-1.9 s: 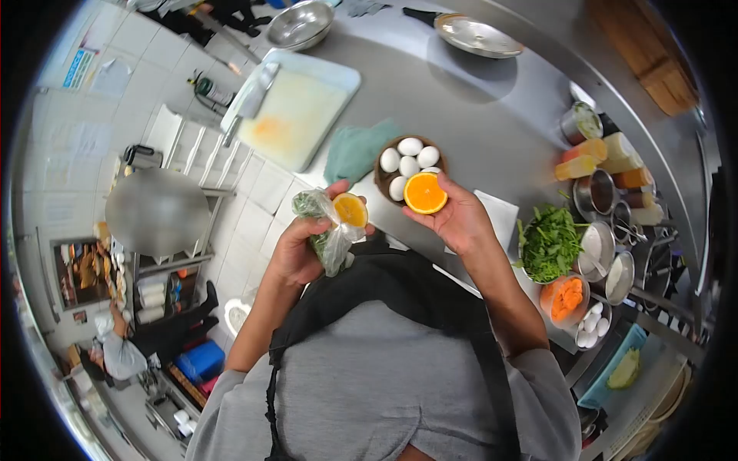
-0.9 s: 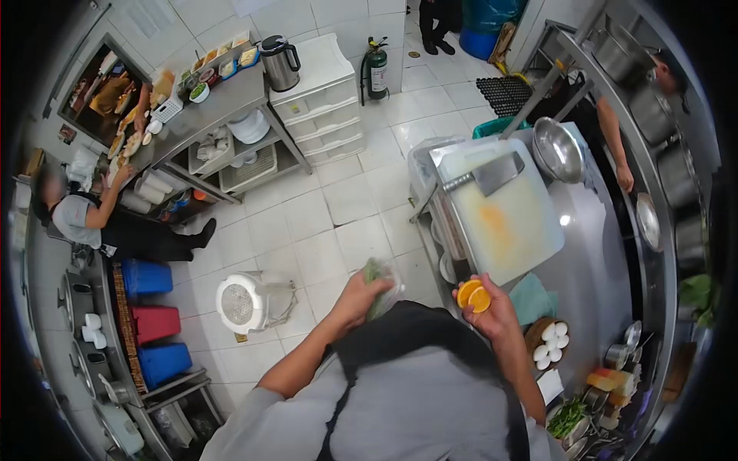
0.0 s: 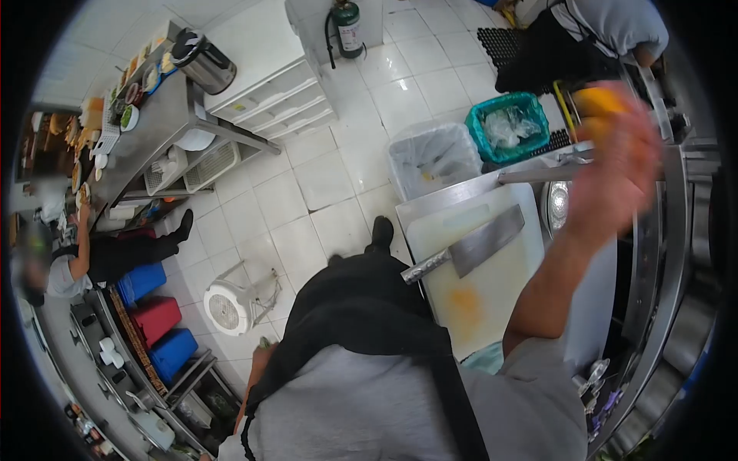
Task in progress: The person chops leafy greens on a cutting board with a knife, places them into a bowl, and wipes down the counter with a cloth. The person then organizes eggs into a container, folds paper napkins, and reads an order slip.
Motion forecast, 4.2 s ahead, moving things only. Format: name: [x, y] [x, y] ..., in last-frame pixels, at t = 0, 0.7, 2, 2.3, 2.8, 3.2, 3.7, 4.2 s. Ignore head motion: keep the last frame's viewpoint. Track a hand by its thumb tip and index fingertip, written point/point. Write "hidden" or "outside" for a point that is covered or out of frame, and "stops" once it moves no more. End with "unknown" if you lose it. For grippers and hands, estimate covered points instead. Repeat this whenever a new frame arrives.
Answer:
small plastic bag of greens: [264, 343] [231, 254] [243, 158] [259, 121] [284, 77] [274, 74] [232, 96] [205, 122]
left hand: [277, 343]/[272, 343] [244, 253]/[242, 254] [243, 144]/[260, 141] [256, 120]/[260, 115] [274, 70]/[278, 76] [269, 79]/[273, 74] [231, 87]/[238, 90] [200, 113]/[204, 116]
right hand: [602, 116]/[600, 99] [464, 165]/[472, 150] [241, 175]/[250, 167] [267, 128]/[268, 120] [293, 73]/[292, 76] [275, 72]/[282, 69] [240, 93]/[241, 99] [205, 116]/[212, 122]

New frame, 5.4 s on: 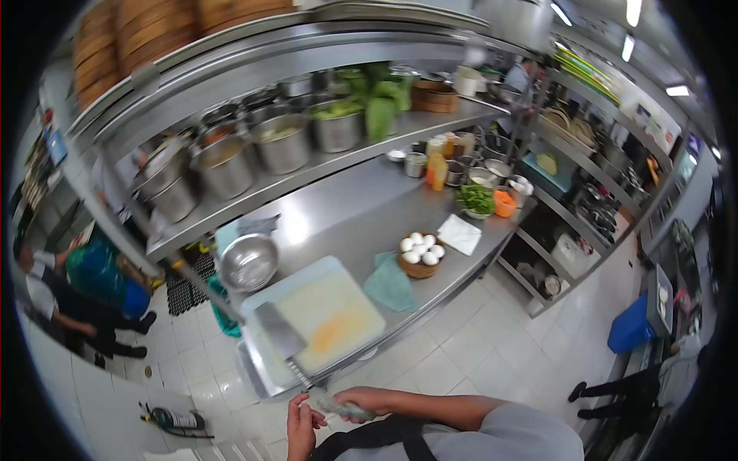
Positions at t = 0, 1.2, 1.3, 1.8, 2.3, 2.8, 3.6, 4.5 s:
small plastic bag of greens: [340, 407] [477, 246] [474, 242] [471, 231] [435, 242] [444, 180] [449, 77] [425, 246]
white egg: [430, 258] [430, 258] [430, 258] [430, 258] [427, 260] [446, 212] [417, 95] [403, 96]
left hand: [304, 406]/[311, 399] [423, 280]/[416, 263] [425, 280]/[416, 263] [430, 271]/[420, 260] [434, 259]/[422, 260] [454, 212]/[442, 203] [426, 95]/[423, 86] [418, 262]/[411, 249]
right hand: [333, 399]/[334, 411] [470, 251]/[468, 252] [467, 247]/[466, 250] [466, 233]/[465, 237] [441, 248]/[437, 239] [438, 251]/[432, 243] [454, 85]/[450, 72] [434, 243]/[425, 238]

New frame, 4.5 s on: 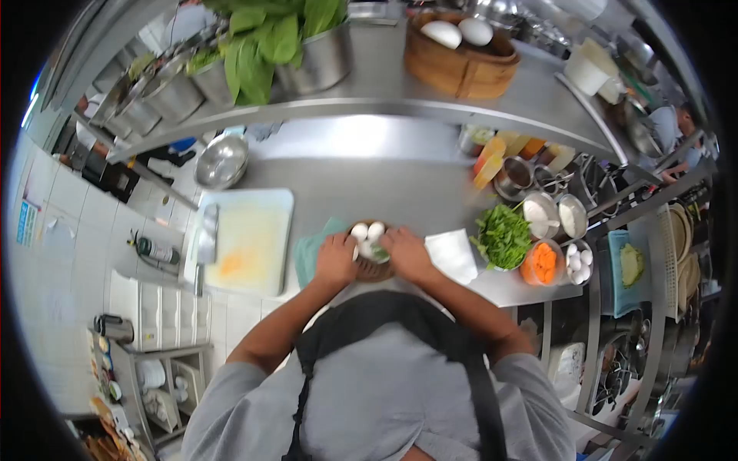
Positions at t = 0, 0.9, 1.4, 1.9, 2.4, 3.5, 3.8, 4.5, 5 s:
small plastic bag of greens: [376, 251] [520, 32] [372, 242] [420, 214] [511, 28] [478, 227] [538, 27] [451, 7] [474, 15]
white egg: hidden [479, 33] [478, 48] stops
white egg: [360, 232] [360, 232] [357, 233] [353, 235] [445, 17] [470, 36] stops
white egg: [376, 230] [376, 230] [387, 220] [403, 204] [478, 30] [474, 22] [474, 22] hidden hidden
white egg: [368, 249] [368, 249] [368, 249] [368, 249] [368, 249] [380, 245] [380, 250] [431, 45] [462, 16]
left hand: [352, 263]/[354, 243] [454, 14]/outside [353, 242]/[368, 222] [356, 246]/[358, 225] [453, 28]/outside [380, 257]/[379, 233] [383, 259]/[381, 239] [438, 68]/[431, 13] [470, 15]/outside
right hand: [391, 255]/[384, 241] [505, 56]/[513, 30] [385, 242]/[378, 230] [410, 224]/[423, 193] [500, 45]/[517, 31] [480, 227]/[482, 199] [531, 34]/[542, 30] [452, 3]/outside outside/[472, 2]

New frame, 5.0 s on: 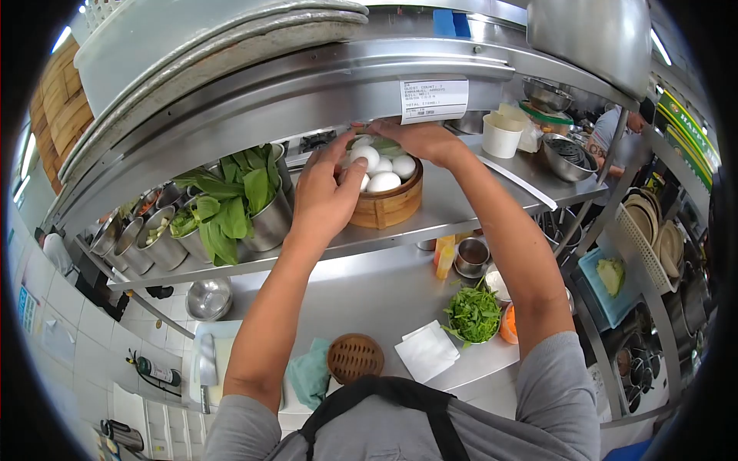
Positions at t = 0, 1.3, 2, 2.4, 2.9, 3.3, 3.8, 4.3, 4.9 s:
small plastic bag of greens: [381, 144] [334, 149] [346, 149] [344, 155] stops
bamboo steamer basket with slatted base: [355, 360] [355, 360] [355, 360] [355, 360] [355, 360] [356, 356] [288, 363] [43, 318] hidden
bamboo steamer basket: [384, 194] [346, 199] [338, 195] [340, 202] stops
white egg: [404, 166] [358, 177] hidden hidden hidden hidden hidden hidden hidden
white egg: [361, 181] [313, 187] hidden hidden hidden hidden hidden hidden hidden
white egg: [384, 182] [336, 189] [320, 187] [314, 188] hidden hidden hidden hidden hidden
white egg: [364, 158] [324, 168] [316, 162] stops
long flat white strip: [520, 182] [520, 182] [520, 182] [507, 171] [490, 162] [479, 156] [488, 164] stops
left hand: [365, 162]/[351, 144] [361, 237]/[331, 188] [361, 228]/[317, 180] [356, 245]/[320, 194] [337, 345]/[340, 323] [348, 386]/[339, 370] [242, 374]/[273, 359] [53, 365]/[51, 312] [152, 408]/[167, 401]
right hand: [370, 128]/[378, 130] [343, 135]/[345, 142] [363, 154]/[370, 146] [531, 194]/[527, 185] [498, 168]/[504, 161] [502, 168]/[510, 156] [349, 373]/[324, 358] [84, 331]/[36, 303] unknown

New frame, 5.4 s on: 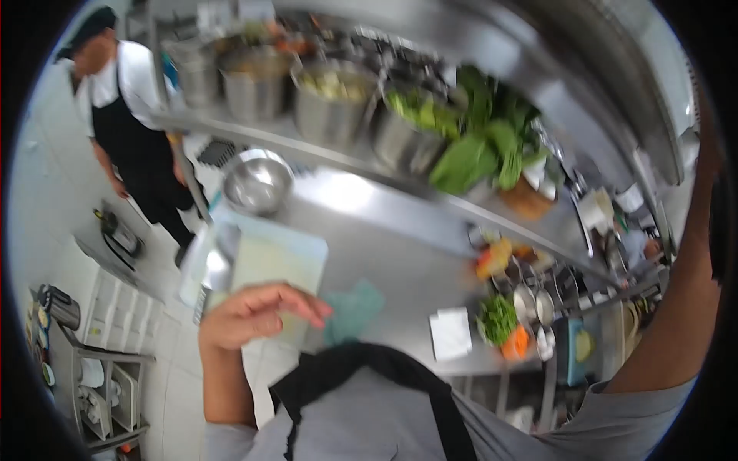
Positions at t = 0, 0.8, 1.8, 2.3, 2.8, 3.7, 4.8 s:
white paper napkins: [451, 333] [451, 333] [450, 331] [432, 330] [448, 334] stops
bowl of chopped leafy greens: [498, 319] [498, 319] [498, 319] [498, 319] [498, 319] [480, 328] [485, 335]
left hand: [277, 326]/[308, 316] [376, 333]/[375, 321] [445, 328]/[437, 319] [420, 338]/[410, 325] [416, 332]/[408, 327] stops

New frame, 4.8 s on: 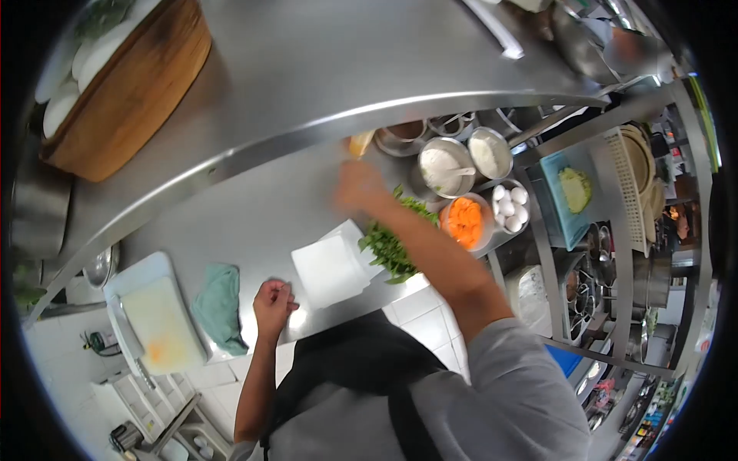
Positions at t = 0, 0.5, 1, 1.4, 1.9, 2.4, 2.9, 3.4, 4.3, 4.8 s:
green leaf piece: hidden hidden [420, 167] [420, 167] [420, 167] [420, 167] [420, 167] [420, 167] [420, 167] [440, 164]
left hand: [287, 286]/[285, 287] [338, 212]/[330, 201] [373, 185]/[376, 180] [384, 186]/[392, 180] [408, 201]/[408, 198] [372, 188]/[383, 181] [378, 198]/[386, 193] [421, 240]/[425, 236] [389, 280]/[394, 273] [403, 282]/[406, 276]
right hand: [341, 182]/[346, 179] [424, 225]/[420, 216] [469, 258]/[470, 252] [484, 275]/[484, 269] [486, 264]/[486, 258] [488, 270]/[488, 264] [486, 281]/[486, 275] [492, 230]/[491, 225] [441, 181]/[437, 179] [431, 167]/[429, 167]

